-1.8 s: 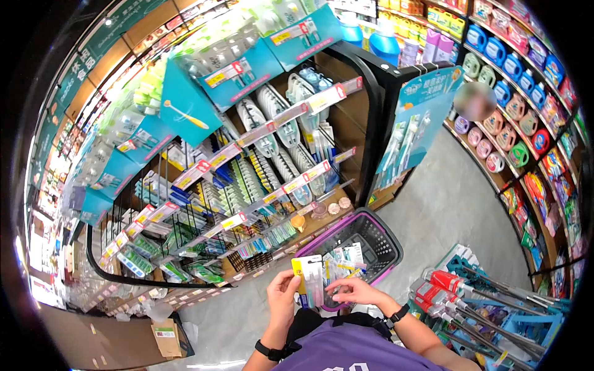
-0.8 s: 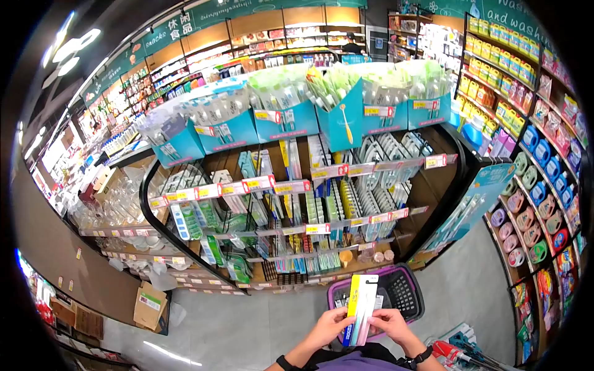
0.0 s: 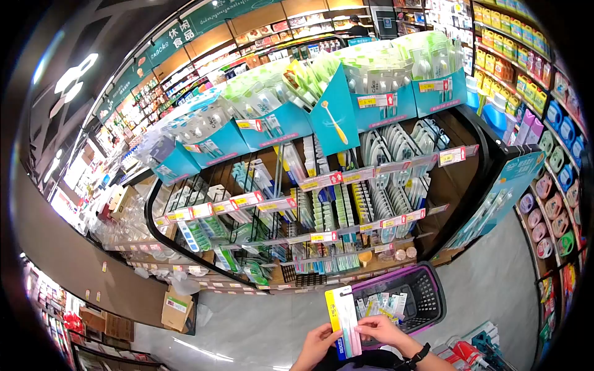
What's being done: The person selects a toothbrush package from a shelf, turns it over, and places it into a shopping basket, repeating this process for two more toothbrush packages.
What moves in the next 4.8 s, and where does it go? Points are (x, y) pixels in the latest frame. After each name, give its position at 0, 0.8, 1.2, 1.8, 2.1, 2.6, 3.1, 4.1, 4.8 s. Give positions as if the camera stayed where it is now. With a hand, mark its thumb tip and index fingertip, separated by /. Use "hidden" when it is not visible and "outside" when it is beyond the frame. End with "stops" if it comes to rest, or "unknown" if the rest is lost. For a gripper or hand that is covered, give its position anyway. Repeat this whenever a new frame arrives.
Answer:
yellow and white twin toothbrush package: (343, 322) (300, 278) (280, 277) (254, 282) (249, 280) (254, 282) (267, 283) (278, 286) (270, 286)
left hand: (339, 332)/(342, 328) (290, 283)/(298, 281) (274, 283)/(279, 283) (249, 288)/(254, 288) (244, 287)/(248, 286) (250, 289)/(254, 287) (262, 291)/(266, 289) (273, 294)/(277, 292) (265, 293)/(270, 290)
right hand: (357, 329)/(354, 330) (307, 290)/(307, 292) (285, 286)/(286, 289) (261, 287)/(262, 290) (258, 287)/(260, 289) (263, 289)/(265, 292) (277, 292)/(277, 295) (287, 297)/(285, 299) (279, 297)/(279, 298)

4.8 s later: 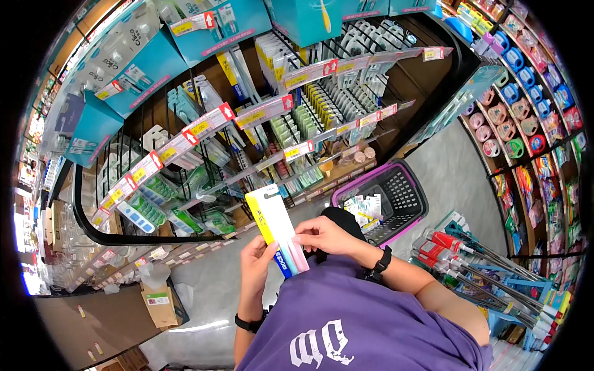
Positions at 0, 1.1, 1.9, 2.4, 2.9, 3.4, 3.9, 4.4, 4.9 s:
yellow and white twin toothbrush package: (277, 231) (242, 243) (244, 232) (255, 227) (260, 220) (266, 214) (261, 218) (267, 209) (272, 214)
left hand: (276, 243)/(278, 237) (241, 254)/(244, 250) (242, 243)/(245, 240) (253, 239)/(255, 234) (258, 231)/(261, 226) (263, 225)/(266, 220) (259, 229)/(262, 224) (256, 231)/(257, 219) (269, 238)/(272, 231)
right hand: (294, 240)/(292, 241) (258, 248)/(261, 251) (261, 239)/(262, 244) (272, 233)/(272, 239) (276, 228)/(276, 232) (282, 221)/(281, 226) (278, 225)/(278, 228) (286, 217)/(284, 220) (290, 222)/(288, 224)

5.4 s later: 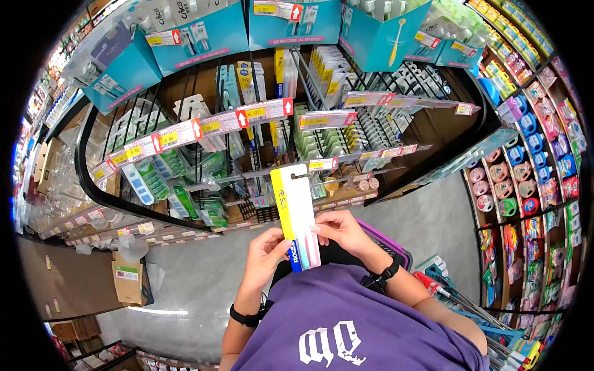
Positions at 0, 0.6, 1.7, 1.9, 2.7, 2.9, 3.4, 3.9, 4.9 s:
yellow and white twin toothbrush package: (296, 217) (296, 211) (322, 222) (334, 220) (336, 213) (330, 213) (314, 213) (297, 214) (264, 230)
left hand: (289, 240)/(292, 234) (289, 234)/(292, 228) (308, 241)/(308, 233) (305, 243)/(308, 240) (317, 268)/(312, 257) (321, 280)/(314, 264) (312, 272)/(306, 269) (298, 269)/(295, 273) (279, 281)/(279, 285)
right hand: (314, 228)/(309, 230) (313, 222)/(309, 224) (322, 255)/(310, 223) (326, 248)/(314, 233) (327, 240)/(315, 228) (321, 243)/(309, 229) (307, 241)/(295, 229) (290, 241)/(278, 231) (259, 258)/(250, 249)

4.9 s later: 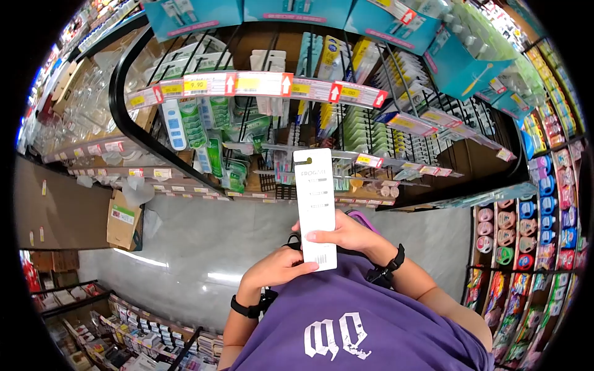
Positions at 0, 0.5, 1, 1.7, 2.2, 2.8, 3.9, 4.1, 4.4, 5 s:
yellow and white twin toothbrush package: (316, 210) (308, 211) (366, 206) (410, 234) (380, 276) hidden hidden hidden hidden hidden
white and blue black-toothbrush package: hidden hidden hidden hidden hidden hidden (411, 106) (411, 106) (404, 103) (438, 100)
left hand: (315, 265)/(309, 269) (315, 268)/(309, 273) (353, 260)/(345, 264) (360, 266)/(354, 262) (370, 268)/(372, 257) (380, 272)/(380, 259) (321, 275)/(321, 264) (319, 275)/(319, 264) (312, 273)/(315, 262) (322, 269)/(324, 259)
right hand: (309, 238)/(297, 226) (303, 239)/(291, 232) (359, 228)/(347, 215) (396, 245)/(395, 243) (373, 279)/(372, 279) (384, 258)/(380, 258) (412, 104)/(421, 87) (410, 104)/(420, 88) (407, 119)/(411, 106) (410, 126)/(413, 116)

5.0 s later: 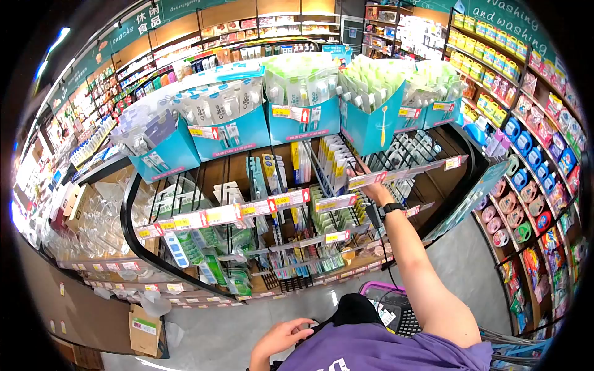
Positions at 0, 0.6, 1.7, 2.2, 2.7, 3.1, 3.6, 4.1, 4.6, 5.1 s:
white and blue black-toothbrush package: (349, 173) (349, 173) (349, 173) (349, 173) (349, 173) (349, 173) (359, 185) (359, 194) (364, 207) (349, 261)
left hand: (311, 331)/(313, 324) (323, 332)/(326, 324) (326, 332)/(330, 325) (326, 329)/(331, 323) (324, 328)/(329, 324) (324, 325)/(328, 322) (330, 325)/(333, 321) (341, 320)/(343, 316) (337, 318)/(340, 314) (338, 300)/(336, 289)
right hand: (362, 191)/(362, 181) (364, 188)/(363, 183) (363, 173)/(357, 165) (358, 155)/(350, 154) (358, 156)/(348, 158) (360, 161)/(350, 163) (367, 172)/(359, 168) (348, 200)/(370, 184) (354, 216)/(376, 195) (345, 266)/(350, 245)

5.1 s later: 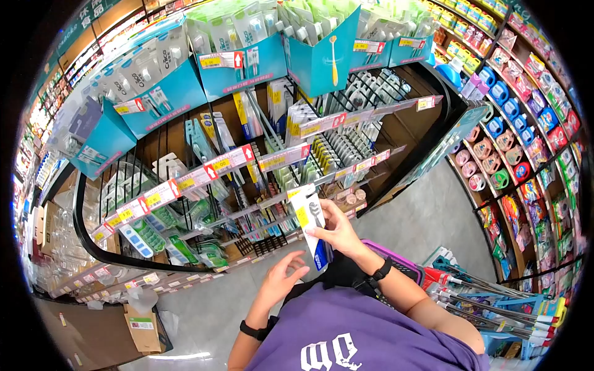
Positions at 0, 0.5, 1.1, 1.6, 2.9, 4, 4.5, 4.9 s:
white and blue black-toothbrush package: (311, 225) (318, 233) (346, 238) (358, 249) (415, 266) (413, 280) (413, 292) (401, 289)
left hand: (308, 269)/(305, 256) (316, 269)/(318, 266) (336, 269)/(337, 266) (353, 271)/(351, 272) (405, 297)/(404, 291) (409, 314)/(407, 317) (406, 322)/(403, 333) (396, 314)/(393, 327)
right hand: (309, 231)/(312, 204) (320, 238)/(311, 228) (350, 254)/(341, 247) (363, 258)/(358, 256) (415, 311)/(412, 310) (416, 321)/(411, 322) (413, 337)/(407, 338) (411, 328)/(404, 325)

